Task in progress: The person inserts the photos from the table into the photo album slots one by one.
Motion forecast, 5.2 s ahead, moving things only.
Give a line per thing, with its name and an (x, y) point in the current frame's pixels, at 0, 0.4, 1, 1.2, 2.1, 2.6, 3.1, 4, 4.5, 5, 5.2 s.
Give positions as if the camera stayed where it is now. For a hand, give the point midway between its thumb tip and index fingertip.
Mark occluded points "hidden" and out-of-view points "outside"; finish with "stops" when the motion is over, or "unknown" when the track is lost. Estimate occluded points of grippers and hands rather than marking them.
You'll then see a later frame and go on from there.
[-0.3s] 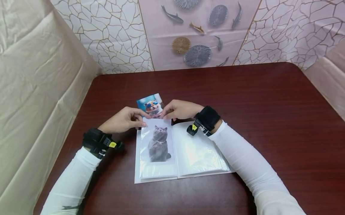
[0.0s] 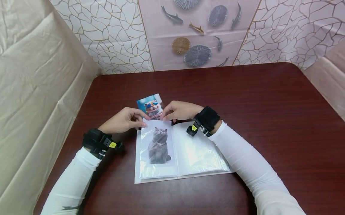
gray cat photo: (158, 143) (158, 147) (158, 150) stops
photo of hamster in sunglasses: (151, 110) (151, 110) (151, 110) (151, 110) (151, 110) (154, 111) (152, 109) (172, 100) (175, 99) (176, 98) (175, 96)
left hand: (152, 123) (152, 124) (152, 125) (151, 126) (148, 111) (148, 103) (147, 101) (160, 94) (162, 96) stops
right hand: (166, 120) (166, 119) (167, 121) (167, 122) (197, 124) (201, 124) (201, 123) (199, 121) stops

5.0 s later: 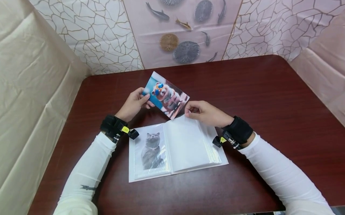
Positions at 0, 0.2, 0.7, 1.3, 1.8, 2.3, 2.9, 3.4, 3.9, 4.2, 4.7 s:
photo of hamster in sunglasses: (165, 96) (164, 93) (165, 98) (168, 102) (168, 101) (168, 102) (169, 103) (171, 104) (173, 106) (173, 107) (175, 109)
left hand: (153, 94) (153, 93) (154, 95) (157, 97) (159, 94) (160, 93) (161, 93) (162, 94) (164, 96) (165, 97) (166, 98)

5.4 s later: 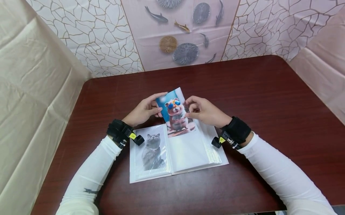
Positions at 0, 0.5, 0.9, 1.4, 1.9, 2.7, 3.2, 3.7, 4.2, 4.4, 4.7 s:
photo of hamster in sunglasses: (175, 112) (176, 115) (177, 118) (178, 119) (178, 121) (179, 123) (181, 129) (183, 132) (184, 136) (185, 137) (185, 141)
left hand: (167, 102) (169, 104) (171, 106) (171, 107) (171, 108) (172, 109) (172, 112) (173, 114) (174, 116) stops
right hand: (189, 111) (189, 110) (188, 107) (188, 103) (187, 105) (188, 107) (188, 109) (188, 111) (189, 113) stops

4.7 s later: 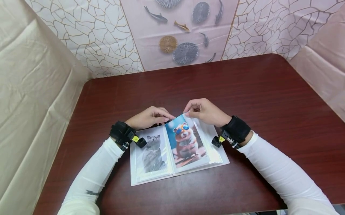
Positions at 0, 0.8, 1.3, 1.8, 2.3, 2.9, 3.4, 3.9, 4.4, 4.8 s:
gray cat photo: (152, 152) (152, 152) (152, 152) (152, 152) (152, 152) (152, 152) (152, 148) (161, 145) hidden hidden
white photo album: (174, 149) (174, 149) (174, 149) (174, 149) (174, 149) (171, 150) (173, 149) (178, 146) (184, 144) (186, 142)
left hand: (175, 119) (162, 113) (148, 125) (141, 129) (141, 130) (140, 129) (145, 119) (157, 120) (166, 120) (174, 120)
right hand: (188, 114) (190, 115) (189, 124) (192, 140) (190, 140) (189, 140) (190, 139) (190, 139) (189, 139) (185, 121)

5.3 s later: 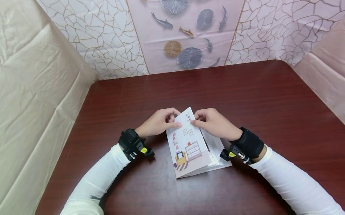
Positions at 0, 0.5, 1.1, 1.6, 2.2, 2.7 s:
white photo album: (191, 144) (193, 145) (198, 145) (200, 145) (203, 144) hidden
left hand: (184, 122) (176, 127) (178, 127) (181, 127) (185, 125) unknown
right hand: (196, 123) (200, 125) (202, 122) (205, 122) (205, 121) unknown

